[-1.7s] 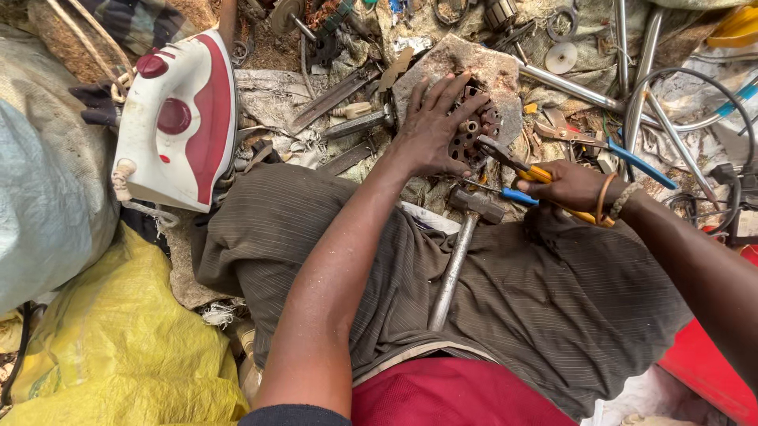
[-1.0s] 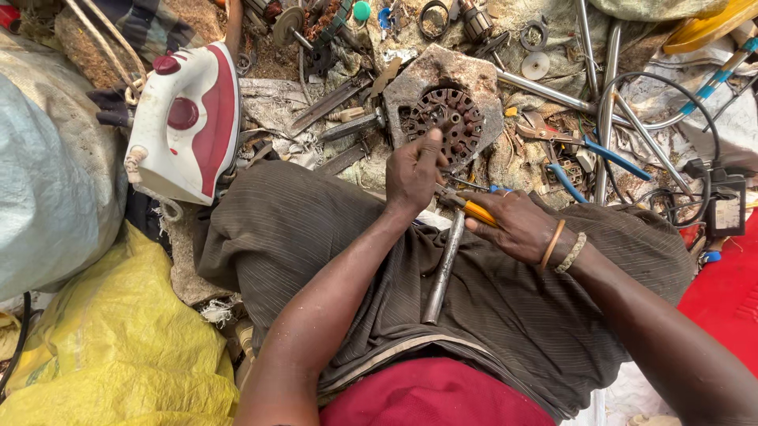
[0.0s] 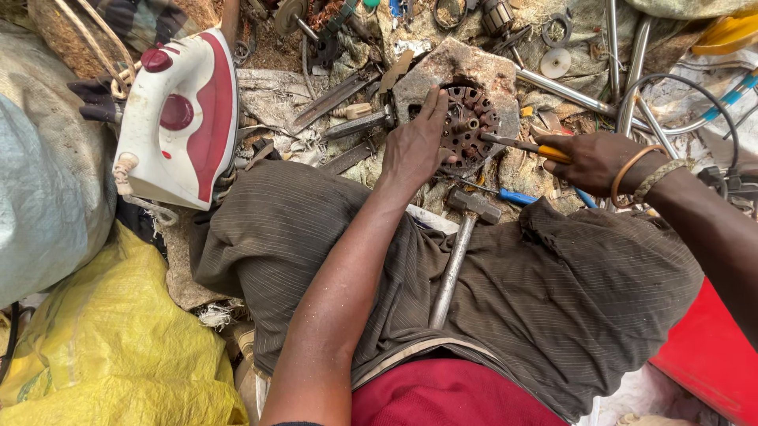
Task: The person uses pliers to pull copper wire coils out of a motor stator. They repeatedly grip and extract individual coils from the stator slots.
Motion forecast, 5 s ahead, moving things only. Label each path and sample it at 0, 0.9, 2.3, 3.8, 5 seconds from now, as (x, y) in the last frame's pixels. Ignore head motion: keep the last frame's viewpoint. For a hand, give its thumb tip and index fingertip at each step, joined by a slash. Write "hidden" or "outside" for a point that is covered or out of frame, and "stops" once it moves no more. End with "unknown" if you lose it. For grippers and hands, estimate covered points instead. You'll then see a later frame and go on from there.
yellow-handled pliers: (539, 149) (533, 168) (537, 147) (543, 163) (517, 157)
left hand: (445, 149)/(436, 88) (442, 142)/(443, 90) (446, 154)/(440, 89) (453, 177)/(439, 88) (426, 128)/(443, 89)
right hand: (548, 163)/(543, 139) (524, 182)/(531, 164) (540, 164)/(537, 137) (551, 180)/(557, 165) (520, 181)/(527, 156)

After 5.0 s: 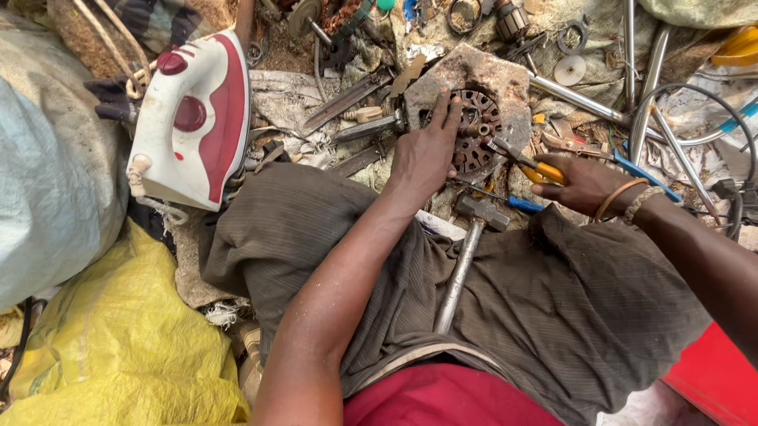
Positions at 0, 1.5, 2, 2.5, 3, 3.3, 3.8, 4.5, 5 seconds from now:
yellow-handled pliers: (528, 166) (515, 188) (570, 175) (472, 241) (575, 191) (600, 155) (597, 156) (582, 160) (572, 157)
left hand: (435, 136)/(453, 96) (420, 138)/(446, 98) (425, 142)/(445, 99) (374, 152)/(397, 162) outside (488, 176)/(476, 174) (476, 139)/(466, 153) (482, 143)/(475, 149) (482, 143)/(478, 147)
right hand: (531, 191)/(539, 164) (499, 212)/(511, 194) (539, 204)/(549, 204) (477, 255)/(454, 221) (566, 206)/(574, 183) (589, 171)/(587, 157) (590, 171)/(584, 154) (577, 171)/(574, 154) (569, 172)/(569, 153)

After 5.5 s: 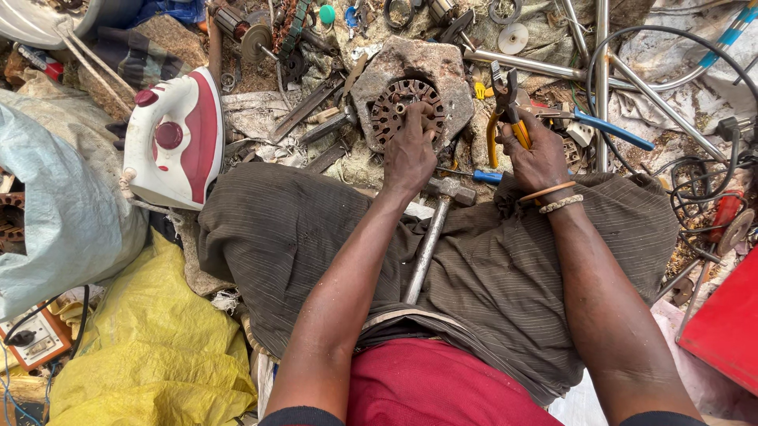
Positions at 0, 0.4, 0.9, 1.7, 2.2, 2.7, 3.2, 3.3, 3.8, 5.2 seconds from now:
yellow-handled pliers: (507, 115) (506, 110) (532, 128) (474, 113) (474, 146) (472, 131) (482, 139) (486, 141) (480, 140) (493, 163)
round slotted motor stator: (407, 112) (403, 125) (403, 125) (398, 113) (411, 120) (412, 116) (412, 113) (413, 115) (406, 120) (416, 126)
left hand: (423, 128)/(424, 118) (420, 182)/(431, 182) outside (430, 157)/(395, 80) (433, 166)/(418, 85) (437, 167)/(422, 87) (430, 165)/(424, 84) (428, 165)/(425, 87) (427, 164)/(427, 88) (401, 81)/(384, 57)
right hand: (501, 124)/(505, 109) (501, 122)/(507, 109) (525, 131)/(529, 121) (483, 124)/(486, 107) (475, 145)/(484, 138) (465, 136)/(471, 132) (475, 163)/(482, 123) (482, 167)/(495, 141) (474, 171)/(495, 160) (481, 172)/(502, 176)

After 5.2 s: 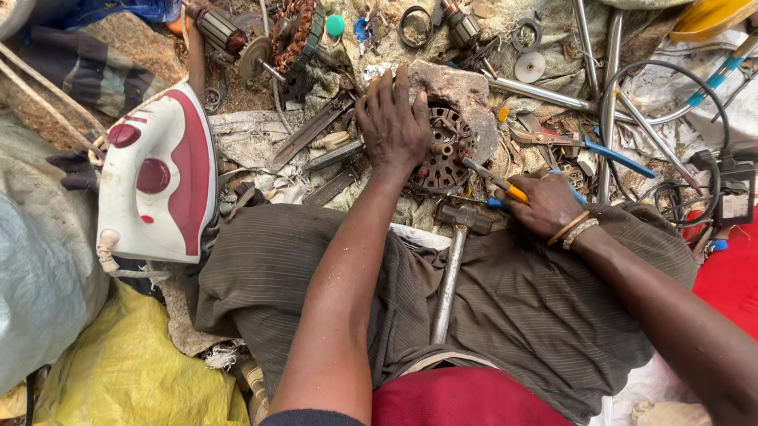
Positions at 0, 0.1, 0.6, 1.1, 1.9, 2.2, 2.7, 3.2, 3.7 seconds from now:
yellow-handled pliers: (507, 187) (509, 187) (505, 183) (503, 180) (541, 198) (514, 214) (518, 184) (520, 166) (512, 183)
left hand: (419, 96)/(398, 66) (419, 97)/(399, 67) (421, 97)/(397, 69) (420, 96)/(396, 69) (418, 94)/(398, 67) (422, 117)/(417, 125) (418, 135)/(394, 115) (450, 145)/(441, 139) (434, 88)/(424, 84)
right hand: (497, 197)/(512, 199) (503, 194)/(514, 188) (520, 193)/(520, 158) (493, 190)/(519, 185) (544, 204)/(541, 181) (506, 232)/(512, 215) (516, 203)/(519, 192) (522, 185)/(531, 163) (511, 195)/(520, 184)

